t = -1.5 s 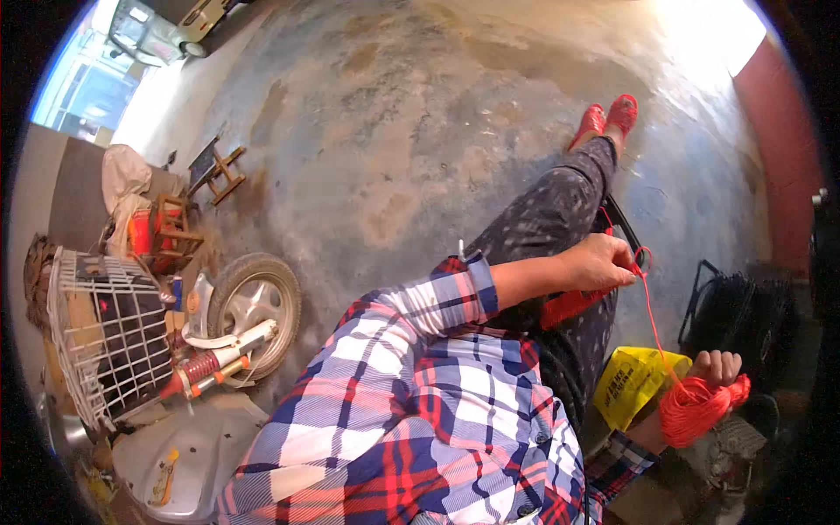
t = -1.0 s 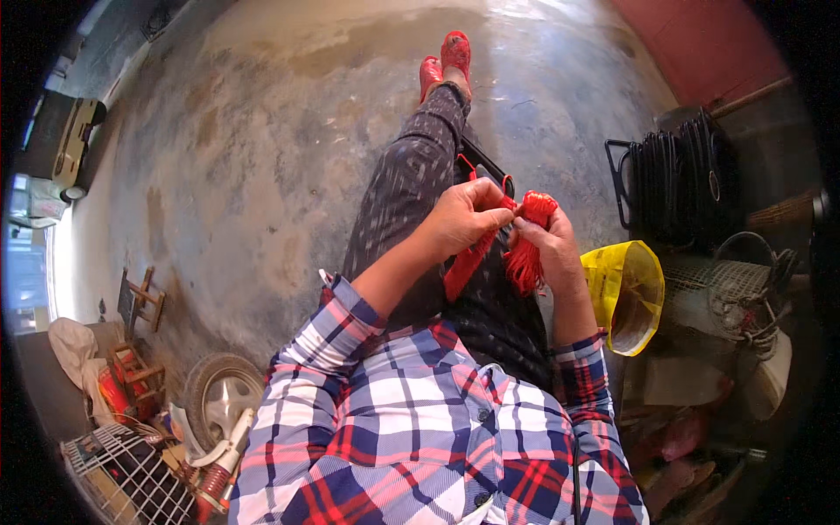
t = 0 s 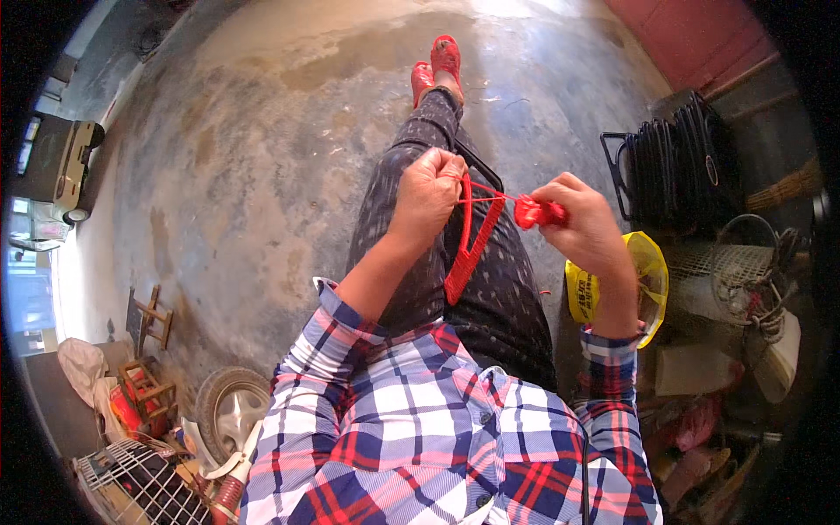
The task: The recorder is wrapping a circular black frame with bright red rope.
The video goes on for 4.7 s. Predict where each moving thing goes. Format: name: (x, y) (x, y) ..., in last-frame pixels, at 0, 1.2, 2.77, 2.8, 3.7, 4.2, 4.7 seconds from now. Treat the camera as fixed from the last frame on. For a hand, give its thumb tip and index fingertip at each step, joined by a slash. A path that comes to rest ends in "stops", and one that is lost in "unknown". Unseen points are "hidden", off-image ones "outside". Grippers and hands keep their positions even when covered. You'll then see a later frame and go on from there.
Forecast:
black metal frame with red-wrapped ring: (475, 223) (473, 232) (477, 227) (474, 228) (463, 225) (470, 218) (487, 185)
bundle of red rope: (542, 213) (487, 210) (639, 205) (625, 210) (546, 255) (566, 264) (588, 272)
left hand: (465, 158)/(470, 170) (487, 174)/(469, 168) (497, 179)/(486, 181) (494, 179)/(484, 180) (472, 192)/(485, 191) (490, 215)/(496, 220) (543, 252)/(533, 243)
right hand: (543, 227)/(539, 206) (491, 214)/(489, 193) (649, 185)/(639, 175) (631, 185)/(624, 177) (529, 241)/(536, 241) (560, 244)/(555, 240) (598, 242)/(580, 236)

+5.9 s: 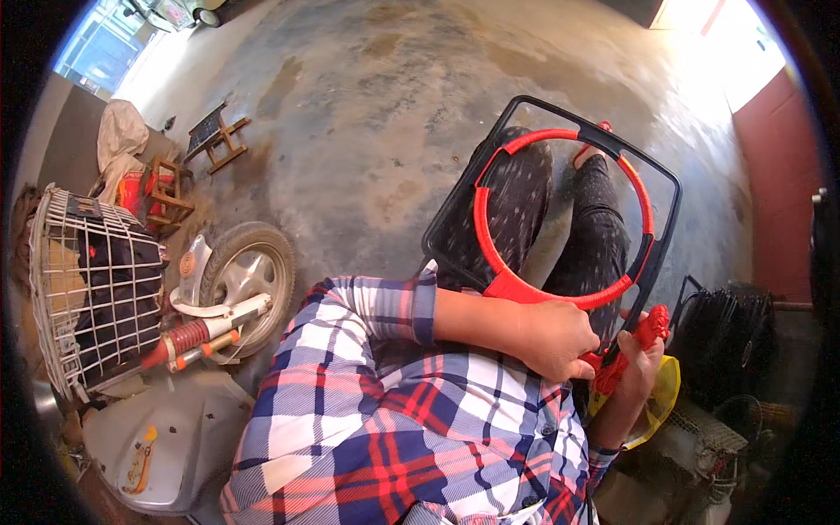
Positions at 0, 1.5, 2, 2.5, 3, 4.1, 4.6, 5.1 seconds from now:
black metal frame with red-wrapped ring: (562, 220) (564, 228) (568, 229) (573, 228) (569, 221) (560, 228) (575, 223) (584, 224)
bundle of red rope: (633, 349) (641, 344) (643, 338) (650, 334) (645, 326) (641, 328) (650, 329) (659, 331)
left hand: (585, 377)/(571, 352) (587, 375)/(594, 354) (414, 147)/(424, 138) (403, 316)/(398, 313) (429, 243)/(425, 232) (431, 268)/(428, 260) (431, 270)/(426, 264) (436, 275)/(434, 269)
right hand: (622, 335)/(634, 312) (633, 327)/(640, 310) (636, 321)/(643, 306) (644, 316)/(645, 303) (638, 309)/(639, 292) (595, 330)/(595, 315) (640, 338)/(639, 324) (663, 304)/(661, 294)

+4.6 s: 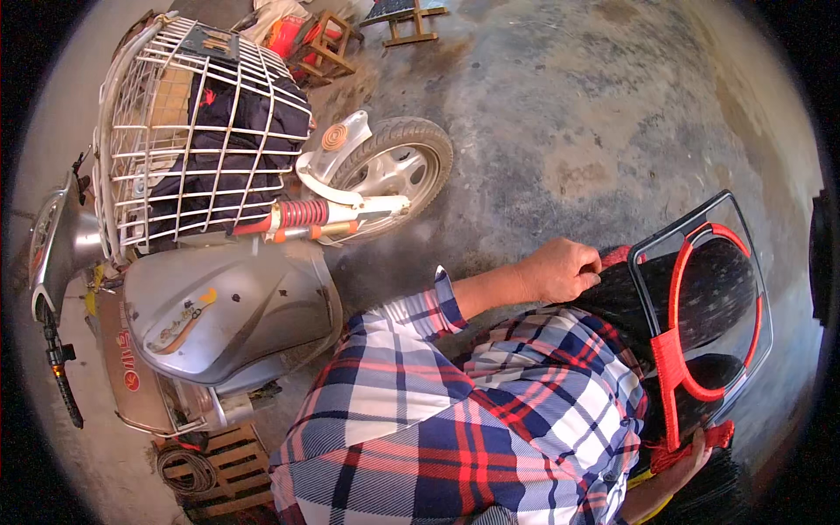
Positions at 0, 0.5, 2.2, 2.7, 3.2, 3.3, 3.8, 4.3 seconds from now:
black metal frame with red-wrapped ring: (709, 312) (712, 316) (711, 311) (712, 316) (713, 312) (724, 304) (732, 292) (740, 317)
bundle of red rope: (690, 446) (692, 451) (689, 446) (690, 451) (704, 442) (708, 440) (720, 416) (713, 446)
left hand: (595, 282)/(593, 271) (597, 289)/(596, 280) (532, 229)/(530, 226) (533, 227)/(531, 226) (634, 276)/(632, 262) (665, 300)/(666, 286) (707, 361)/(716, 342) (720, 379)/(713, 375)
right hand: (680, 448)/(687, 435) (711, 434)/(715, 424) (706, 412)/(718, 391) (711, 401)/(727, 376) (712, 401)/(730, 377) (712, 405)/(729, 382) (725, 404)/(739, 378) (723, 432)/(730, 418)

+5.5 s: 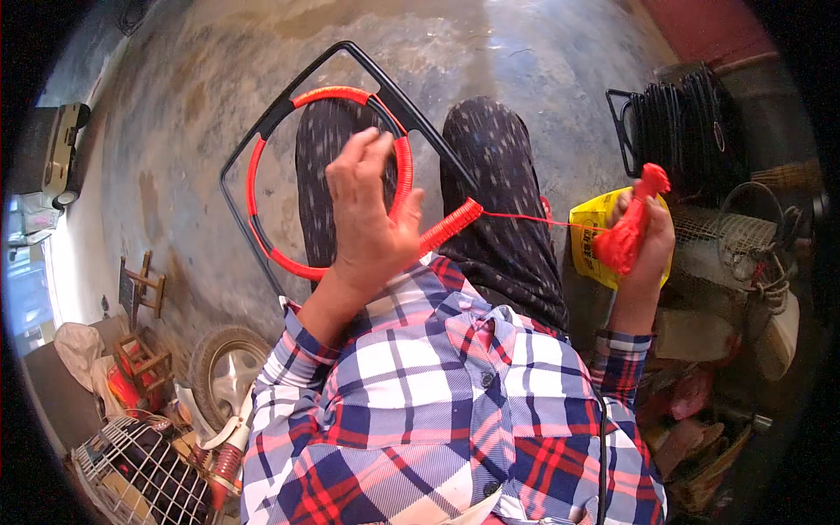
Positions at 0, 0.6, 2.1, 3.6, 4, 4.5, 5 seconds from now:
bundle of red rope: (631, 223) (629, 245) (451, 140) (575, 215) (538, 212) (515, 217) (496, 236)
left hand: (411, 184)/(383, 135) (444, 232)/(441, 220) (422, 189)/(405, 162) (446, 213)/(433, 188) (445, 217)/(435, 196) (406, 176)/(392, 155) (418, 160)/(426, 164)
right hand: (651, 199)/(635, 183) (657, 229)/(643, 217) (459, 208)/(448, 181) (572, 185)/(564, 158) (517, 211)/(516, 186) (500, 176)/(490, 169) (479, 198)/(475, 192)

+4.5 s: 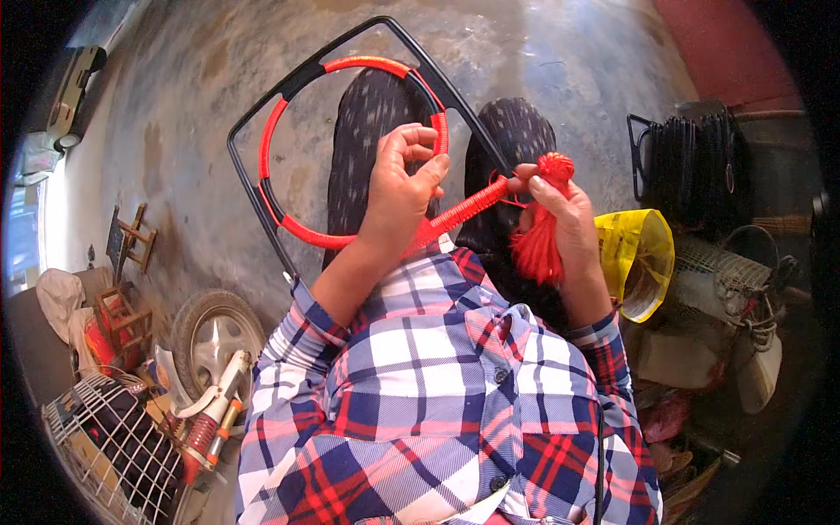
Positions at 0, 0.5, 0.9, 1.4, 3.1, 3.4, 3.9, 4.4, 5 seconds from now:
bundle of red rope: (545, 220) (524, 236) (502, 193) (497, 194) (645, 208) (503, 241) (477, 209) (463, 175) (560, 212)
left hand: (447, 161)/(435, 137) (460, 147)/(465, 153) (459, 108)/(461, 116) (451, 107)/(450, 116) (472, 193)/(477, 159) (467, 195)/(468, 152) (453, 198)/(445, 164) (447, 206)/(435, 164) (467, 235)/(476, 205)
right hand: (538, 179)/(528, 170) (515, 196)/(511, 189) (500, 149)/(499, 148) (489, 154)/(488, 153) (664, 182)/(652, 171) (506, 249)/(493, 213) (479, 212)/(477, 141) (465, 187)/(462, 156) (569, 213)/(570, 204)

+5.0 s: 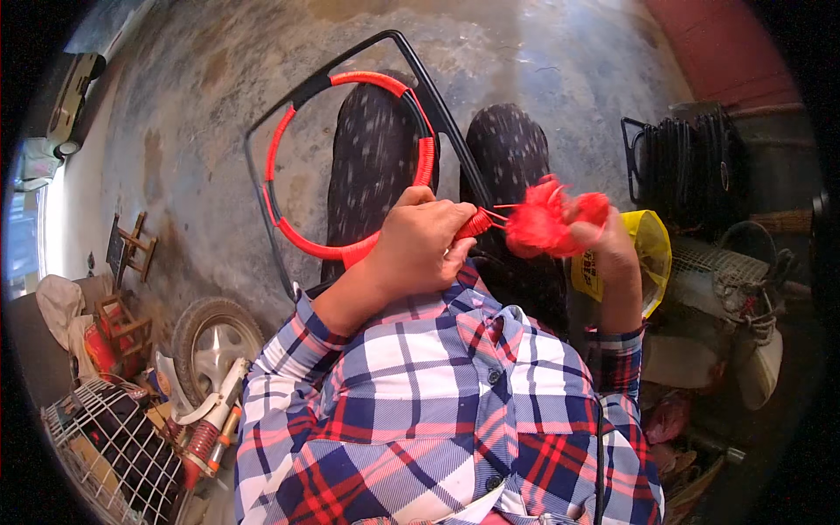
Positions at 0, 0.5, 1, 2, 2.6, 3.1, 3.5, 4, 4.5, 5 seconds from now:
bundle of red rope: (556, 220) (658, 250) (528, 232) (588, 192) (474, 149) (439, 139) (453, 173) (694, 252) (530, 223) (513, 217)
left hand: (464, 245)/(472, 215) (457, 227)/(458, 195) (456, 225)/(456, 195) (459, 221)/(455, 179) (441, 189)/(430, 169) (423, 198)/(426, 199) (472, 222)/(459, 211) (468, 215)/(454, 203) stops
right hand: (565, 222)/(566, 213) (686, 241)/(674, 232) (503, 234)/(492, 202) (580, 175)/(596, 155) (490, 157)/(502, 114) (465, 212)/(458, 175) (530, 180)/(516, 167) (731, 230)/(714, 217) (493, 211)/(505, 196) (477, 207)/(490, 198)

